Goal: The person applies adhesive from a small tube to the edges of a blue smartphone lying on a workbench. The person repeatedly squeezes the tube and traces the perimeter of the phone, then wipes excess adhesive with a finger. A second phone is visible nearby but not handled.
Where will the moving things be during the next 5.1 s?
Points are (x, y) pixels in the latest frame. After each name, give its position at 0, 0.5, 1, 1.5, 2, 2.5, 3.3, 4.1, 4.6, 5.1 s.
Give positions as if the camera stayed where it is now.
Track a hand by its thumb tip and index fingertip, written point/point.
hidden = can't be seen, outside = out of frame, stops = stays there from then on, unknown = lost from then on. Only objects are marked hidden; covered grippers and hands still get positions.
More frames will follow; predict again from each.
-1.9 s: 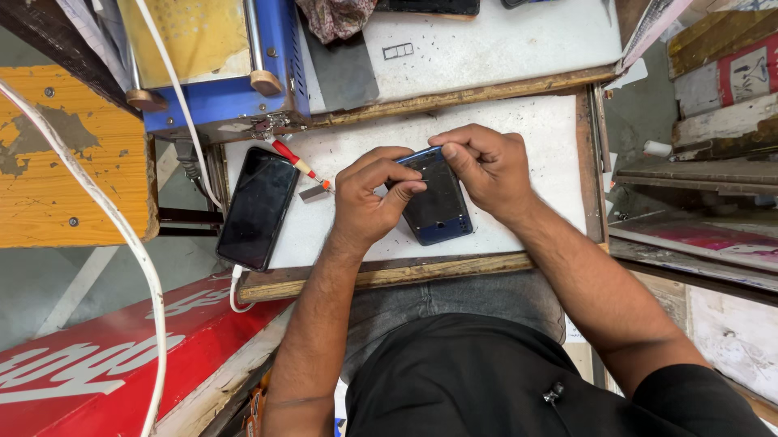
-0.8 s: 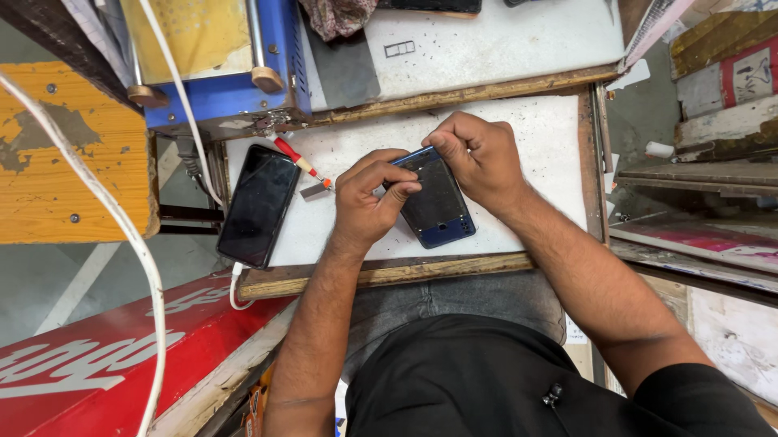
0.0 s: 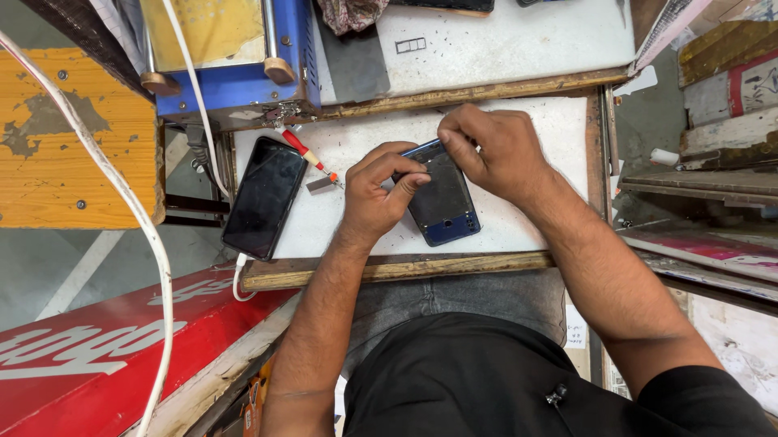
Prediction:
blue smartphone with back cover removed: (439, 194) (433, 184) (414, 166) (415, 173) (419, 174) stops
left hand: (430, 178)/(422, 173) (403, 152)/(403, 147) (412, 136)/(414, 121) (422, 132)/(420, 123) (432, 137)/(430, 130) (421, 136)/(420, 132) (414, 135)/(412, 132) (414, 142)/(414, 140) stops
right hand: (444, 134)/(450, 134) (433, 151)/(426, 139) (426, 151)/(422, 112) (422, 155)/(424, 109) (422, 155)/(426, 111) (418, 160)/(422, 113) (419, 164)/(422, 116) stops

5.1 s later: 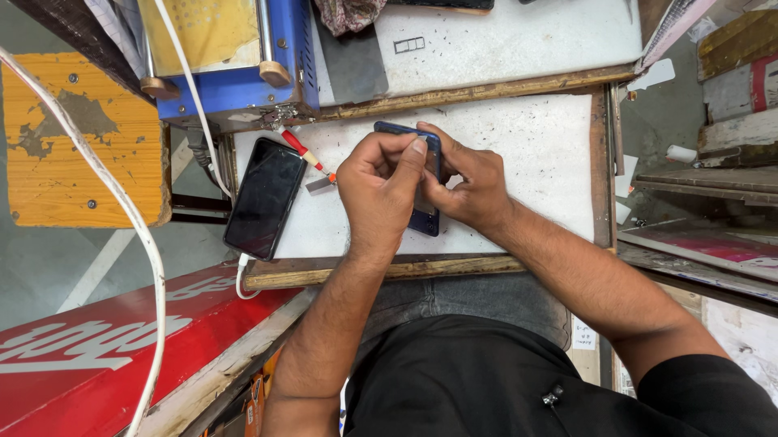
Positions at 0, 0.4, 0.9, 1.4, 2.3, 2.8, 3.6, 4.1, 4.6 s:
left hand: (418, 146)/(418, 144) (431, 146)/(431, 144) (403, 166)/(393, 162) (436, 177)/(420, 169) (412, 161)/(405, 163) (296, 130)/(300, 130) (377, 196)/(378, 173) (392, 174)/(387, 179) (383, 209)/(384, 180)
right hand: (420, 168)/(422, 122) (419, 168)/(425, 121) (445, 151)/(431, 136) (458, 129)/(462, 130) (445, 132)/(434, 135) (448, 132)/(431, 125) (448, 132)/(433, 123) (430, 158)/(432, 138) (432, 157)/(429, 137)

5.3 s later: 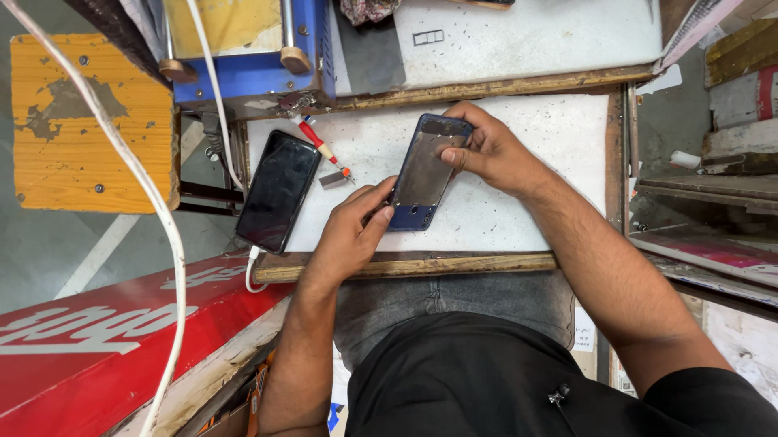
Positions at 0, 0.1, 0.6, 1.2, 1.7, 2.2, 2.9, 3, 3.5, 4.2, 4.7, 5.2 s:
small grey razor blade: (333, 180) (333, 180) (333, 180) (333, 180) (333, 180) (340, 180) (348, 181) (356, 179) (371, 143) (388, 138) (375, 135) (402, 144)
left hand: (389, 207)/(393, 177) (392, 200)/(393, 175) (394, 185)/(394, 178) (401, 172)/(391, 187) (393, 200)/(395, 184) (321, 153)/(328, 133) (359, 181)/(352, 174) (365, 179)/(361, 166) (380, 137)/(374, 131) (391, 141)/(387, 137) (381, 135)/(378, 132) (402, 142)/(398, 139)
right hand: (443, 152)/(439, 133) (444, 150)/(444, 131) (442, 150)/(440, 131) (442, 149)/(440, 129) (446, 152)/(450, 134) (453, 187)/(453, 174) (446, 180)/(435, 163) (440, 180)/(423, 154) (438, 170)/(425, 140) (434, 179)/(416, 135) stops

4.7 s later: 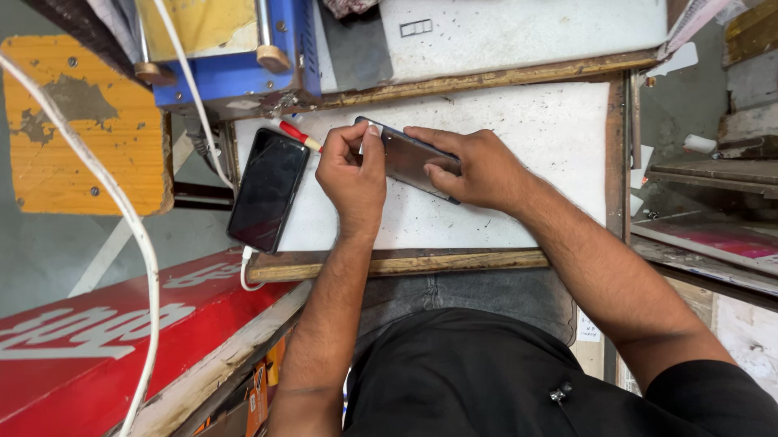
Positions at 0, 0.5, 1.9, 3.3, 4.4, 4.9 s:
blue smartphone with back cover removed: (408, 159) (411, 159) (405, 158) (402, 145) stops
small grey razor blade: (367, 131) (395, 139) (422, 149) hidden hidden hidden
left hand: (375, 130)/(372, 128) (397, 137)/(393, 134) (423, 146)/(422, 143) (287, 121)/(270, 130) (381, 142)/(385, 128) (385, 145)/(391, 130)
right hand: (430, 173)/(411, 129) (430, 172)/(414, 128) (434, 172)/(422, 104) (438, 149)/(431, 95) (435, 174)/(416, 138) (438, 170)/(423, 142)

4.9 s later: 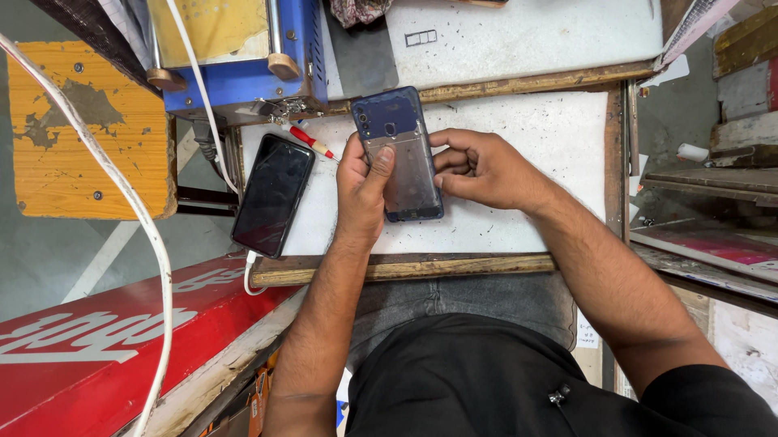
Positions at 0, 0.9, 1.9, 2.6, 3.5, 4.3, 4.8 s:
blue smartphone with back cover removed: (399, 154) (401, 166) (414, 164) (427, 170) (432, 172) (429, 170) (434, 176)
left hand: (388, 151)/(393, 137) (388, 154)/(396, 131) (403, 159)/(406, 133) (416, 164)/(418, 146) (423, 169)/(424, 146) (419, 166)/(420, 145) (414, 165)/(417, 140)
right hand: (440, 176)/(425, 148) (448, 151)/(436, 137) (448, 161)/(439, 136) (457, 146)/(446, 107) (463, 130)/(453, 123) (460, 137)/(449, 119) (454, 136)/(447, 129)

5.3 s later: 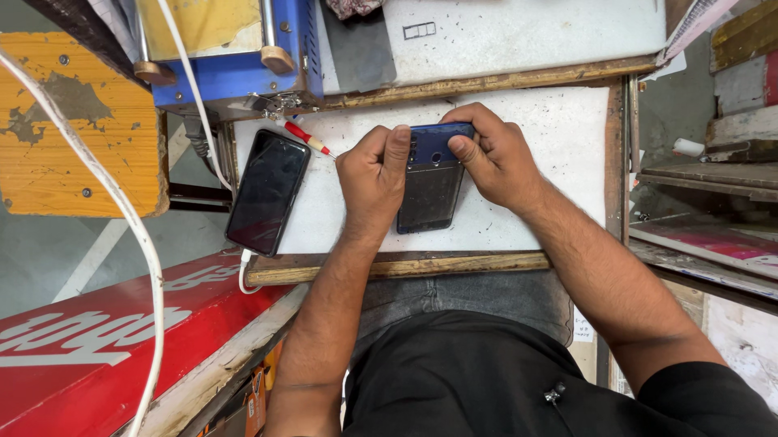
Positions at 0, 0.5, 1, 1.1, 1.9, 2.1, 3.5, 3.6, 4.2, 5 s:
left hand: (405, 130)/(400, 159) (405, 121)/(399, 148) (409, 127)/(408, 127) (421, 122)/(407, 134) (434, 138)/(403, 133) (420, 139)/(402, 132) (388, 129)/(382, 132) (371, 129)/(366, 137) (402, 119)/(395, 115) (394, 183)/(396, 163)
right hand: (449, 143)/(446, 131) (449, 140)/(446, 128) (445, 143)/(444, 129) (443, 148)/(442, 132) (441, 151)/(439, 133) (439, 151)/(437, 137) (439, 142)/(438, 130) (439, 141)/(438, 129) (438, 141)/(439, 125) (487, 91)/(472, 94)

